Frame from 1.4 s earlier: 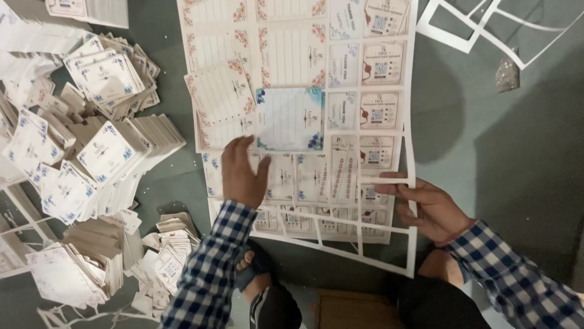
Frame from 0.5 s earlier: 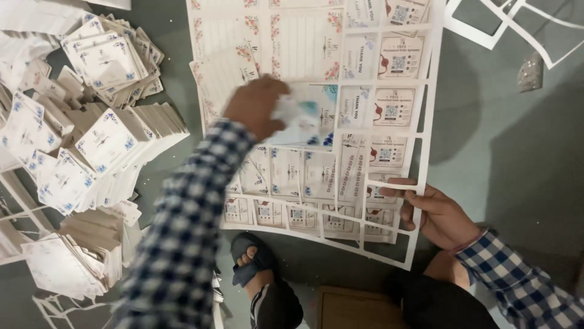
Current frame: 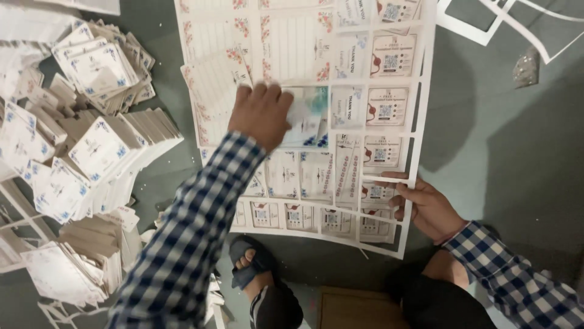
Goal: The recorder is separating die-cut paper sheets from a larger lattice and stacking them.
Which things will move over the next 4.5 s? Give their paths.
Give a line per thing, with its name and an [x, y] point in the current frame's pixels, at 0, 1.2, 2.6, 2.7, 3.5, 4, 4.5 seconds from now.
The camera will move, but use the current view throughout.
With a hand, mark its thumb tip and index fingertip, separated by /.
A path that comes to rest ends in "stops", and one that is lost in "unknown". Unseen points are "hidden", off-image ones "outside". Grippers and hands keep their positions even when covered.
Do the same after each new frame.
white paper lattice frame: [391, 133] [389, 130] [383, 130] [393, 131] [416, 132] [419, 146] [444, 133]
blue watercolor card: [292, 116] [228, 204] hidden hidden hidden hidden hidden
pink floral lined card: [214, 87] [214, 87] [214, 87] [214, 87] [205, 87] [203, 117] [158, 122]
left hand: [283, 128]/[283, 93] [219, 219]/[215, 208] [219, 127]/[186, 113] [223, 117]/[196, 103] [199, 106]/[184, 100] [202, 135]/[202, 136] [174, 164]/[171, 156]
right hand: [399, 182]/[385, 177] [399, 184]/[388, 180] [403, 188]/[385, 188] [404, 190]/[386, 190] [442, 198]/[427, 201] [461, 236]/[440, 227] [487, 215]/[465, 208]

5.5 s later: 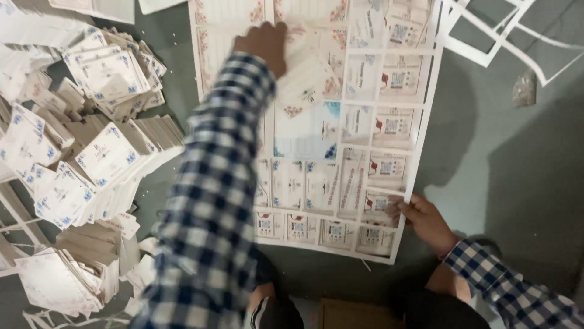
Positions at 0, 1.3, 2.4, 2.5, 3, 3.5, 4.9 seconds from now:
white paper lattice frame: [394, 150] [404, 99] [408, 106] [411, 111] [403, 117] [403, 114] [402, 118]
pink floral lined card: [299, 78] [252, 43] [308, 59] [304, 52] [311, 64] [324, 65] [241, 102]
left hand: [275, 61]/[276, 33] outside [285, 71]/[269, 51] [271, 47]/[256, 32] [294, 71]/[285, 28] [304, 86]/[316, 23] [225, 75]/[251, 34]
right hand: [401, 205]/[391, 202] [428, 65]/[400, 56] [444, 64]/[422, 48] [439, 68]/[417, 56] [438, 68]/[412, 57] [432, 66]/[407, 54] [478, 43]/[440, 25]

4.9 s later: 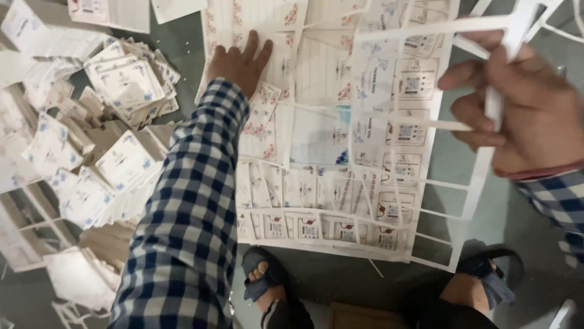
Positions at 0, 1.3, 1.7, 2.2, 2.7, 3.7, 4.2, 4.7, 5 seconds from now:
white paper lattice frame: [424, 123] [407, 134] stops
pink floral lined card: [255, 105] [271, 139] [275, 145] [283, 139] [283, 155] [268, 119] [288, 160] [277, 180] [247, 205]
bunch of pink floral lined cards: [324, 66] [324, 66] [324, 66] [324, 66] [295, 59] [293, 37] [306, 52] [296, 56] [298, 45]
left hand: [241, 78]/[268, 39] [254, 152]/[231, 135] [271, 157]/[257, 138] [265, 145]/[252, 127] [293, 201]/[289, 182] [255, 138]/[244, 120] [284, 209]/[278, 186] [262, 227]/[259, 208] [227, 234]/[214, 225]
right hand: [503, 52]/[464, 33] [283, 150]/[288, 136] [280, 164]/[290, 136] [292, 141]/[302, 127] [281, 93]/[286, 63] [280, 92]/[278, 85] [284, 60]/[311, 61] [275, 74]/[296, 68] [279, 57]/[294, 59]

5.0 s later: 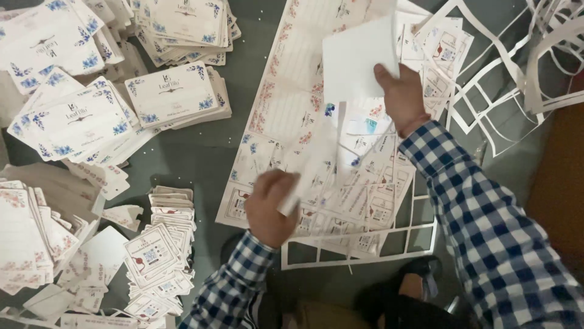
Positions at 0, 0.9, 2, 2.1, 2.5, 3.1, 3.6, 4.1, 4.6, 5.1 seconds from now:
white paper lattice frame: [415, 196] [415, 196] [415, 196] [415, 196] [415, 196] [415, 196] [442, 238] [507, 272] hidden hidden
pink floral lined card: [308, 169] [293, 126] [114, 219] outside outside [43, 310] stops
bunch of pink floral lined cards: [360, 62] [346, 115] [135, 214] outside outside [57, 308] stops
torn white paper strip: hidden [380, 87] [391, 169] [386, 169] [411, 186] [420, 187] [311, 192] [385, 221] hidden hidden
left hand: [300, 187]/[294, 175] [288, 142]/[282, 124] [105, 242]/[57, 245] outside [17, 235]/outside [379, 275]/[369, 234] [344, 291]/[360, 262] outside/[438, 315] outside outside
right hand: [383, 62]/[379, 69] [354, 114]/[353, 124] [390, 143]/[374, 141] [395, 144]/[383, 141] [416, 165]/[400, 159] [393, 321]/[404, 259] [346, 241]/[336, 240] [410, 245]/[409, 223] outside [516, 267]/[506, 249]

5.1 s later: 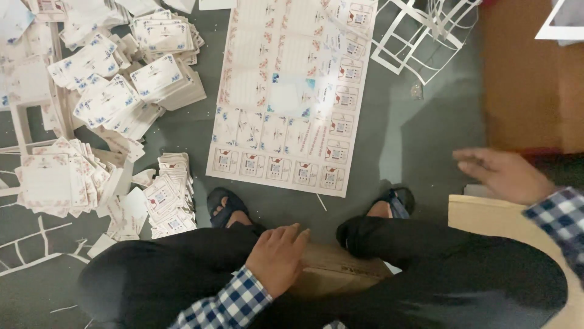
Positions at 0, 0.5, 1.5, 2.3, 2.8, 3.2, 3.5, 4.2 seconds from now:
bunch of small QR code cards: [333, 178] [333, 178] [333, 178] [331, 164] [331, 159] [330, 159] [335, 121] [336, 112]
left hand: [306, 261]/[307, 227] [310, 220]/[308, 207] [312, 194]/[302, 196] [343, 164]/[340, 136] [337, 157]/[335, 138] [330, 163]/[332, 159] [337, 121]/[340, 105] [336, 115]/[335, 92]
right hand: [464, 166]/[462, 155] [379, 176]/[374, 176] [342, 179]/[344, 173] [348, 154]/[338, 154] [350, 150]/[337, 152] [346, 144]/[340, 147] [350, 132]/[346, 129] [352, 108]/[349, 107]

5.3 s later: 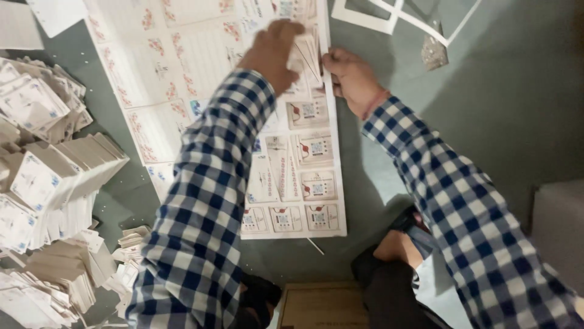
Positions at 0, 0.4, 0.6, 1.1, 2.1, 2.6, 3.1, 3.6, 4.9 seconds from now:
printed die-cut card sheet: [221, 105] [219, 102] [219, 101] [221, 106] [229, 109] [227, 109] [224, 109] [219, 121] [231, 132]
bunch of small QR code cards: [304, 59] [301, 83] [299, 74] [296, 58] [274, 13] [256, 62] [237, 115] [240, 199] [117, 313]
left hand: [294, 73]/[298, 26] [289, 94]/[288, 63] [292, 87]/[285, 57] [288, 70]/[271, 27] [265, 49]/[265, 20] [251, 43]/[241, 17] [234, 132]/[217, 115] [264, 198]/[258, 192] [252, 260]/[233, 253]
right hand: [325, 55]/[315, 60] [305, 50]/[300, 45] [319, 52]/[312, 55] [323, 26]/[305, 29] outside outside [307, 41]/[310, 11] [325, 162]/[322, 151] [331, 221]/[319, 212]

